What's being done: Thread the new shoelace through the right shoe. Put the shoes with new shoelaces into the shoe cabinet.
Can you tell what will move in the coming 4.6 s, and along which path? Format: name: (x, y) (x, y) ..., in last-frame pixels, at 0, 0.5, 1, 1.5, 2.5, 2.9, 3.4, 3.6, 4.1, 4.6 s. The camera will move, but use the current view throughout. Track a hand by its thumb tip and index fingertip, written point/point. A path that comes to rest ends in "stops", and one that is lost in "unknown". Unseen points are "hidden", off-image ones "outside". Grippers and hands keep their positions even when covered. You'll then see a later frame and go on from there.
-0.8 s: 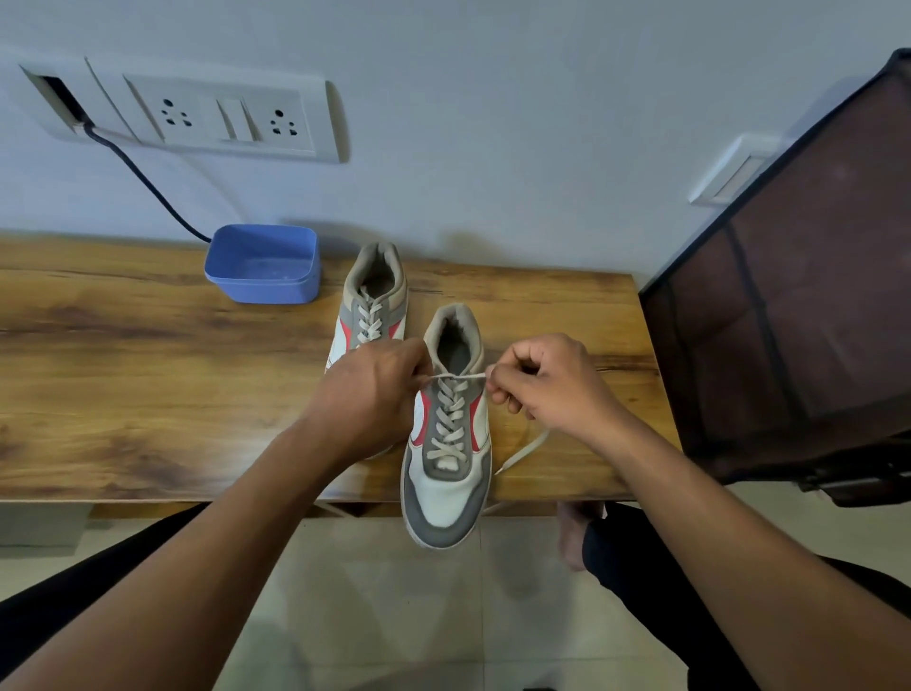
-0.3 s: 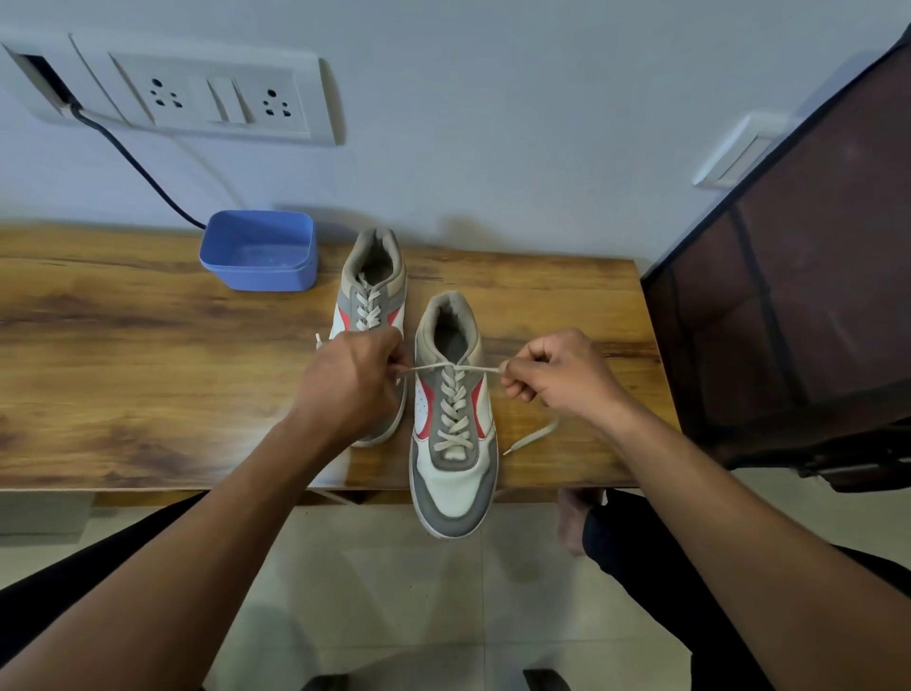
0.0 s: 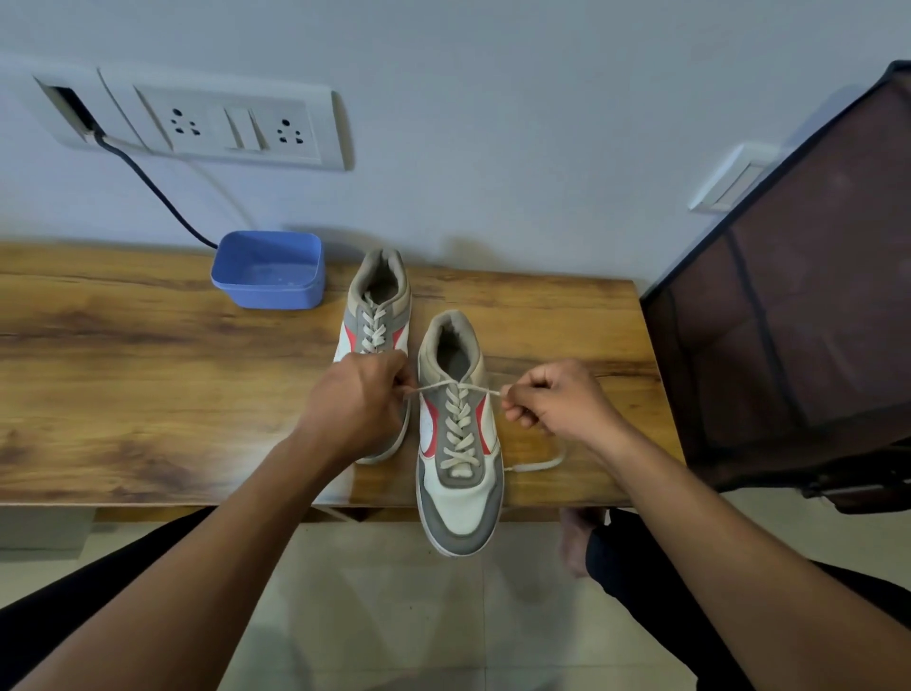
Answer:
white and grey sneaker with red trim: (458, 435) (458, 435) (458, 435) (458, 435) (457, 433) (457, 434) (458, 436) (455, 436) (464, 405) (446, 375)
white and grey sneaker with red trim: (373, 342) (373, 342) (373, 342) (373, 342) (373, 342) (373, 342) (373, 342) (373, 342) (364, 353) (344, 333)
off-white shoelace: (457, 402) (467, 411) (466, 357) (458, 382) (455, 397) (457, 409) (458, 414) (456, 415) (465, 391) (446, 358)
left hand: (405, 385)/(406, 389) (487, 470)/(484, 469) (468, 345)/(468, 353) (443, 345)/(457, 343) (449, 354)/(446, 358) (413, 324)/(413, 325) (398, 321)/(396, 326) (348, 307)/(341, 323) (405, 366)/(349, 320) (462, 404)/(356, 322)
right hand: (508, 392)/(507, 405) (478, 393)/(475, 398) (508, 290)/(503, 285) (479, 352)/(468, 355) (463, 343)/(453, 342) (465, 365)/(453, 369) (453, 355)/(440, 359) (462, 346)/(454, 347) (447, 387)/(456, 355) (448, 295)/(391, 273)

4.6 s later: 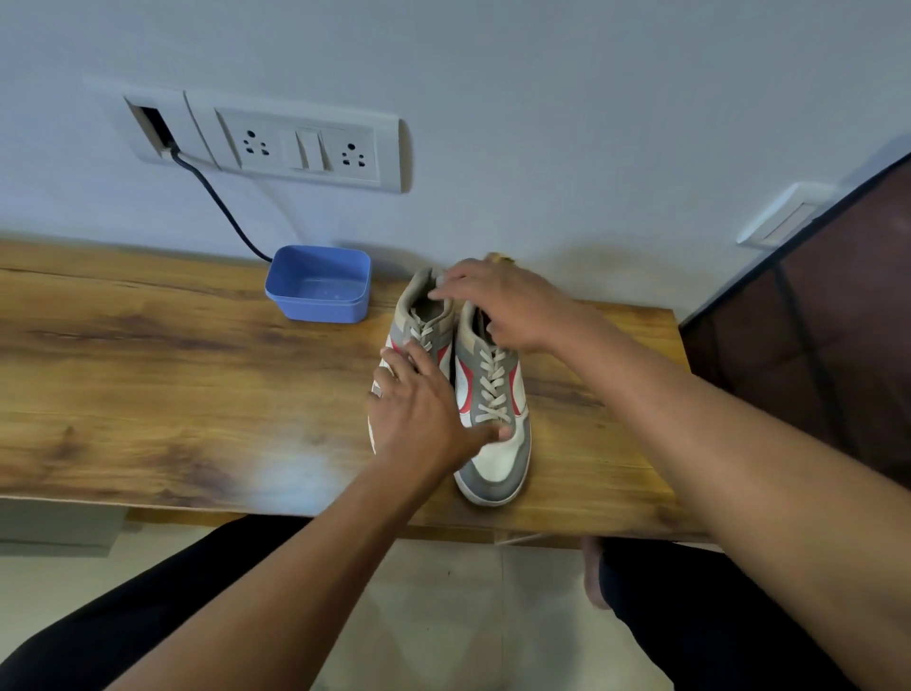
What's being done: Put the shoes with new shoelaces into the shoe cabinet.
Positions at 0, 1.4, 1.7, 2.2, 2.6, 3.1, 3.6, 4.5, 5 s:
white and grey sneaker with red trim: (492, 399) (488, 362) (490, 359) (497, 362) (502, 374) (719, 623) outside outside outside
white and grey sneaker with red trim: (417, 356) (582, 378) (582, 373) (596, 380) (634, 408) outside hidden outside outside
off-white shoelace: (492, 382) (494, 342) (494, 340) (502, 340) (508, 355) hidden hidden outside outside
left hand: (509, 429)/(406, 341) (488, 440)/(494, 422) (508, 444)/(498, 416) (493, 449)/(487, 429) (500, 449)/(504, 430) (708, 650)/(700, 634) outside outside outside
right hand: (496, 319)/(441, 295) (536, 433)/(544, 428) (534, 437)/(540, 420) (541, 441)/(538, 419) (576, 452)/(573, 437) outside/(906, 635) outside outside outside

